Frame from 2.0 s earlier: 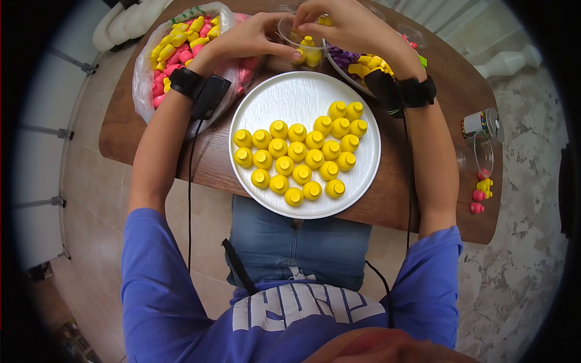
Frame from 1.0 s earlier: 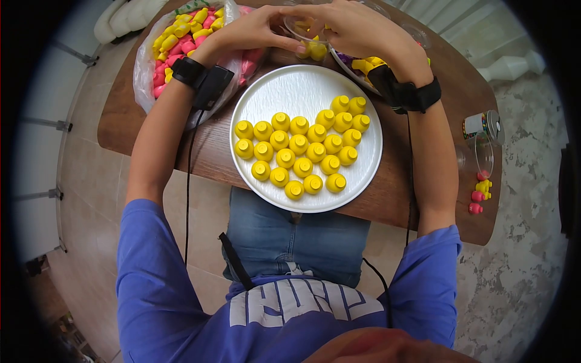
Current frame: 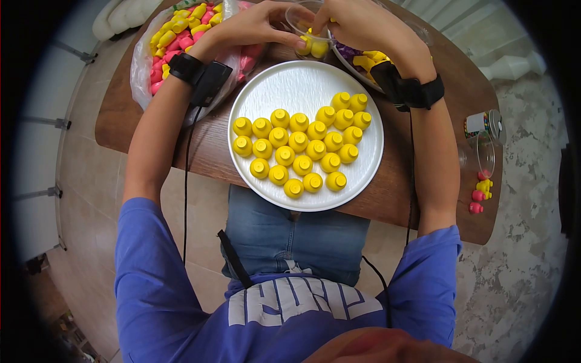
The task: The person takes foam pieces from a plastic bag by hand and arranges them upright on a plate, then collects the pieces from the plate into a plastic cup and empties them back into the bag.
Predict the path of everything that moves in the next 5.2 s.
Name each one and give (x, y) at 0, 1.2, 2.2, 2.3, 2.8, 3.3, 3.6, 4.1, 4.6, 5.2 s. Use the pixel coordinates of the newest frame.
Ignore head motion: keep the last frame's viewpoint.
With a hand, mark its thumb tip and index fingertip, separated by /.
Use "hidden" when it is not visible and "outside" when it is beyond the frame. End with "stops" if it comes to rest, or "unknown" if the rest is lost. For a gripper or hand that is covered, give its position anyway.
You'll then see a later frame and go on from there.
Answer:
bunch of yellow foam pieces: (312, 45) (313, 46) (312, 45) (312, 45) (312, 46) (311, 29) (311, 30) (311, 33) (313, 34) (308, 34)
yellow foam piece: hidden (325, 19) (339, 20) (339, 21) (335, 22) (345, 2) (335, 10) (333, 21) (332, 21) hidden
left hand: (302, 45)/(310, 21) (302, 47)/(311, 25) (300, 45)/(311, 20) (299, 45)/(310, 20) (300, 45)/(310, 19) (300, 45)/(313, 5) (300, 46)/(313, 6) (304, 44)/(317, 4) (303, 45)/(314, 8) (304, 45)/(319, 4)
right hand: (336, 26)/(335, 31) (323, 28)/(317, 32) (343, 29)/(333, 32) (345, 30)/(333, 34) (343, 27)/(332, 29) (337, 6)/(332, 1) (337, 13)/(332, 11) (339, 24)/(323, 20) (336, 23)/(323, 20) (310, 36)/(311, 30)

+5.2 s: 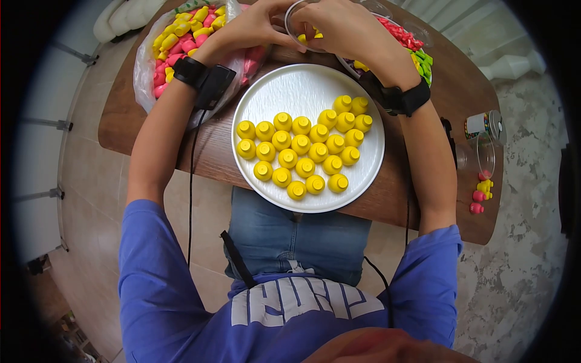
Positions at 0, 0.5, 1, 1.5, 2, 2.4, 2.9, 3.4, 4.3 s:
yellow foam piece: hidden hidden (333, 16) (328, 21) (327, 19) (328, 18) hidden hidden (326, 37)
left hand: (305, 49)/(320, 7) (304, 49)/(319, 6) (303, 45)/(311, 11) (306, 47)/(317, 15) (304, 47)/(316, 13) (305, 48)/(317, 15) (305, 45)/(311, 19) stops
right hand: (311, 40)/(311, 33) (307, 33)/(306, 29) (333, 19)/(327, 14) (326, 27)/(321, 20) (319, 31)/(315, 20) (321, 24)/(319, 17) outside (311, 10)/(302, 2) (314, 19)/(313, 7)

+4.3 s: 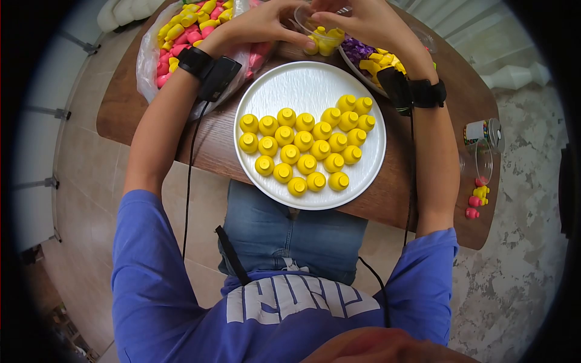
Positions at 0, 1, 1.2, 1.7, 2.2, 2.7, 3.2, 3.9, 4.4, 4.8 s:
yellow foam piece: (286, 117) (286, 117) (286, 117) (286, 117) (286, 116) (313, 8) (310, 26) (311, 30) stops
yellow foam piece: (347, 103) (347, 103) (347, 103) (347, 103) (347, 103) (347, 103) (347, 103) (347, 103) (343, 100) (332, 4)
right hand: (324, 17)/(324, 6) (341, 21)/(335, 12) (341, 22)/(334, 14) (338, 15)/(333, 9) (288, 110)/(282, 96) (328, 2)/outside (315, 19)/(308, 15) (327, 28)/(326, 18) (348, 99)/(337, 78) outside

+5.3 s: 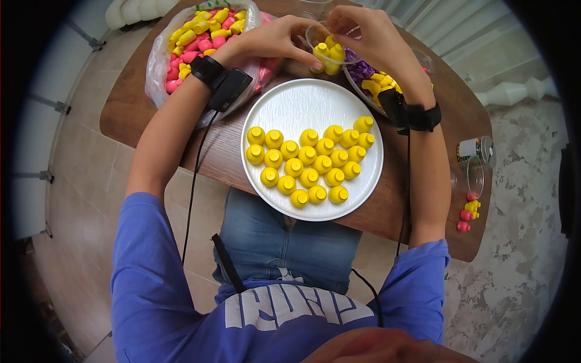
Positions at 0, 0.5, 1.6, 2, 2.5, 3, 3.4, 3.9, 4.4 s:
clear plastic cup: (331, 46) (333, 47) (207, 5) (185, 28) (179, 16) (299, 34) (317, 43) stops
bunch of yellow foam pieces: (327, 65) (327, 65) (206, 16) (190, 32) hidden hidden hidden hidden hidden
left hand: (318, 67)/(332, 41) (319, 68)/(331, 41) (198, 27)/(197, 5) (172, 41)/(176, 7) (157, 29)/outside (298, 61)/(291, 33) (317, 66)/(306, 41) outside/(443, 354) unknown
right hand: (336, 33)/(337, 24) (356, 9)/(353, 2) (416, 37)/(410, 24) (388, 119)/(387, 108) (399, 124)/(398, 117) (390, 134)/(391, 119) (391, 134)/(392, 121) (394, 123)/(396, 112) (391, 120)/(389, 109)

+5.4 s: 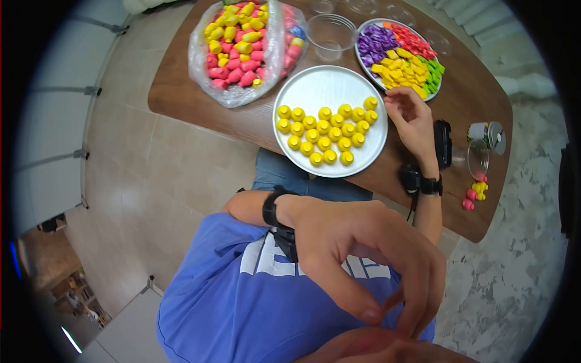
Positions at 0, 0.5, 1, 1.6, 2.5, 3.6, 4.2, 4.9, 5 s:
left hand: (365, 330)/(393, 336) (364, 313)/(393, 318) (366, 323)/(393, 325) (362, 327)/(388, 330) (366, 333)/(382, 335) (364, 337)/(373, 333) (364, 346)/(372, 341) (358, 345)/(369, 340) (353, 344)/(360, 340)

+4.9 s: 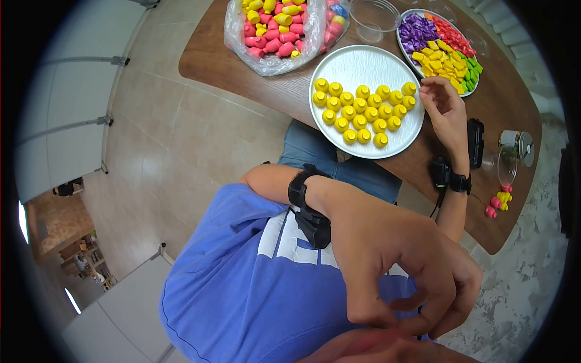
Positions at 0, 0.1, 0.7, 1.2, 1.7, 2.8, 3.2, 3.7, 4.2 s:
yellow foam piece: (409, 89) (409, 89) (409, 89) (408, 87) (387, 21) (380, 34) (379, 27) (373, 27) (372, 29)
yellow foam piece: (383, 92) (383, 92) (383, 92) (383, 92) (383, 92) (383, 92) (383, 82) (392, 12) (384, 33)
left hand: (378, 336)/(390, 332) (375, 335)/(382, 331) (347, 89)/(343, 84) (355, 28)/(354, 7) (372, 37)/(384, 10) (375, 36)/(382, 11) (371, 27)/(374, 6) (369, 36)/(378, 9) (368, 40)/(383, 15)
right hand: (422, 94)/(422, 82) (422, 94)/(422, 82) (421, 97)/(421, 83) (416, 90)/(417, 80) (389, 19)/(391, 10) (383, 70)/(382, 57) (389, 76)/(389, 69) (410, 12)/(408, 7) (393, 30)/(395, 29)

